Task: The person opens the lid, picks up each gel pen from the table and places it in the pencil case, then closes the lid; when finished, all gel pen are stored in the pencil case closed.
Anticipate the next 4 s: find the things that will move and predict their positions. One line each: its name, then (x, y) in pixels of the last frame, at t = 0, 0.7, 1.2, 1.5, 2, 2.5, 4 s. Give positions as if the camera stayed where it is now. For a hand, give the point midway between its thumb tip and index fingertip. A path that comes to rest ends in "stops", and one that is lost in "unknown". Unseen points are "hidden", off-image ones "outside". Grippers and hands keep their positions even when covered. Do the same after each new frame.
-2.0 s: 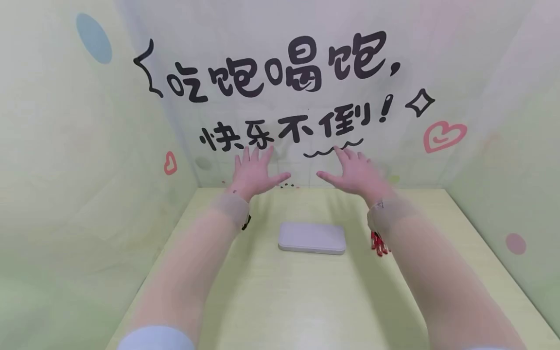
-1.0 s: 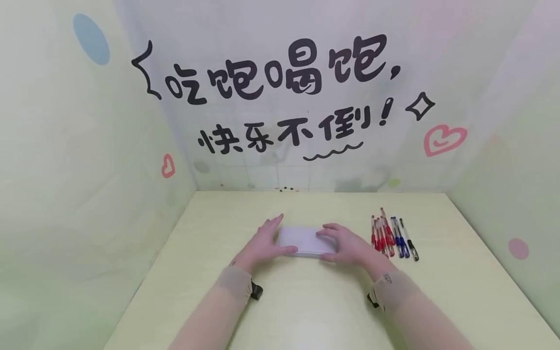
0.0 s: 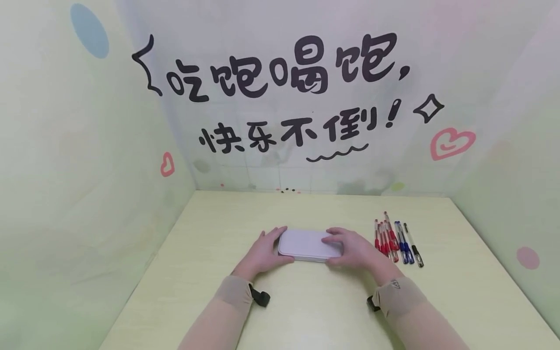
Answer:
lavender pencil case: (312, 246) (313, 246) (314, 239) stops
right hand: (327, 253) (329, 237) (336, 216) (335, 208) (334, 206) (370, 216) (416, 248)

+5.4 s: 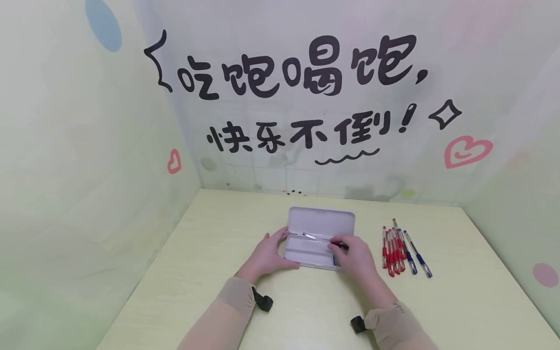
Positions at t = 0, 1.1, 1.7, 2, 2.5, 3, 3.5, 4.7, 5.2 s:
black gel pen: (326, 240) (313, 251) (319, 252) stops
blue gel pen: (418, 254) (418, 254) (418, 254) (418, 252) (416, 249) (415, 250) (408, 240) (328, 241) (314, 246)
right hand: (333, 246) (322, 252) (366, 234) (393, 236) (421, 248) (422, 256) (416, 246) (333, 246) (320, 251)

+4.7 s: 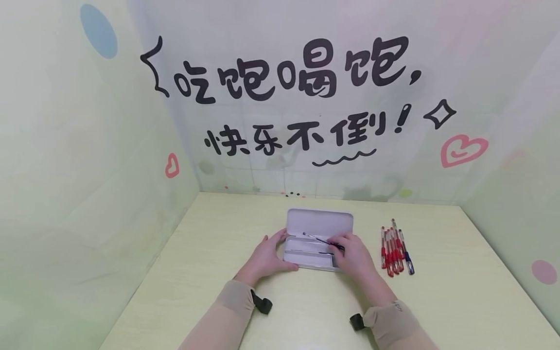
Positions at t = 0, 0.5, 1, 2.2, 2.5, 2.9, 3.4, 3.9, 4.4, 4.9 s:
blue gel pen: (326, 242) (313, 247) stops
blue gel pen: (406, 252) (406, 252) (406, 252) hidden hidden (406, 246) (405, 247) (405, 243) (377, 232) (346, 236)
right hand: (331, 247) (319, 252) (319, 252) (377, 236) (394, 238) (412, 249) (411, 254) (411, 249) (384, 237) (353, 240)

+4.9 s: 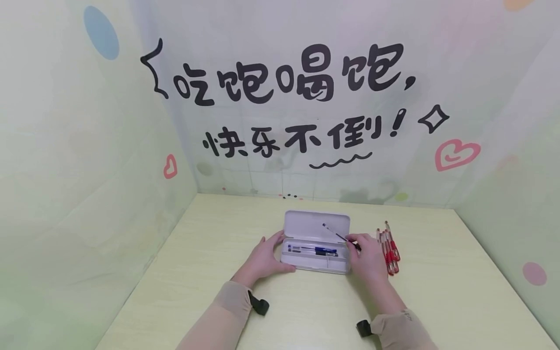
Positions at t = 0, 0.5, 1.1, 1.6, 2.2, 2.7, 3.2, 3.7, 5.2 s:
blue gel pen: (342, 237) (317, 244) (313, 248) (314, 246) stops
red gel pen: (393, 241) (393, 241) (393, 241) (393, 241) (393, 241) (393, 241) (393, 242) (393, 243) (332, 232)
right hand: (349, 241) (325, 248) (323, 252) (326, 247) (369, 235) (393, 242) (401, 250) (401, 253) (348, 241)

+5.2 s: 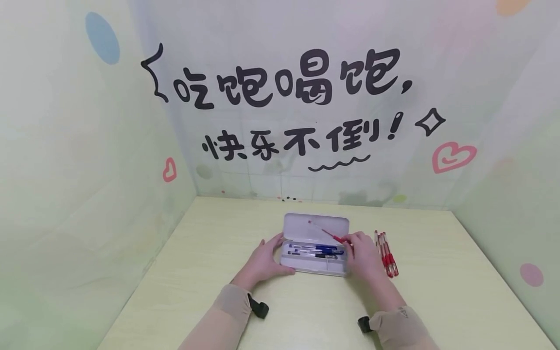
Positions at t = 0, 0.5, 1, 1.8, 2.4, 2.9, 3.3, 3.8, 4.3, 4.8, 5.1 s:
red gel pen: (331, 234) (308, 241) (306, 246) stops
red gel pen: (388, 255) (388, 255) (388, 255) (388, 255) (388, 255) (388, 255) (388, 255) (392, 253) (386, 242) (354, 233) (328, 236)
right hand: (347, 243) (324, 247) (319, 252) (318, 253) (331, 239) (382, 236) (398, 250) (399, 261) (395, 251) (364, 240) (338, 242)

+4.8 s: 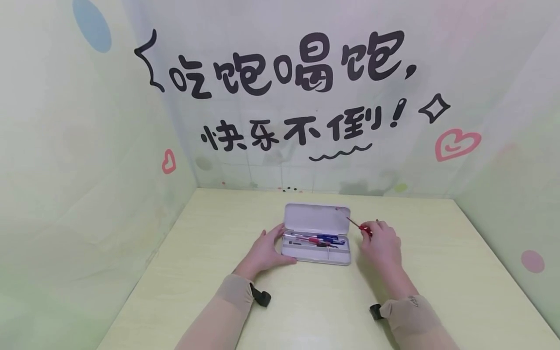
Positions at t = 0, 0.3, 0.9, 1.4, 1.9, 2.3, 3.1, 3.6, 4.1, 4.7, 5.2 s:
red gel pen: (355, 224) (329, 227) (307, 236) (308, 236) (314, 243) stops
red gel pen: (391, 245) (391, 245) (391, 245) (391, 245) (391, 245) (391, 245) (391, 245) (389, 242) (393, 243) (377, 226) (342, 224)
right hand: (366, 231) (340, 232) (318, 241) (319, 243) (330, 228) (360, 219) (395, 235) (396, 243) (398, 250) (384, 234) (351, 229)

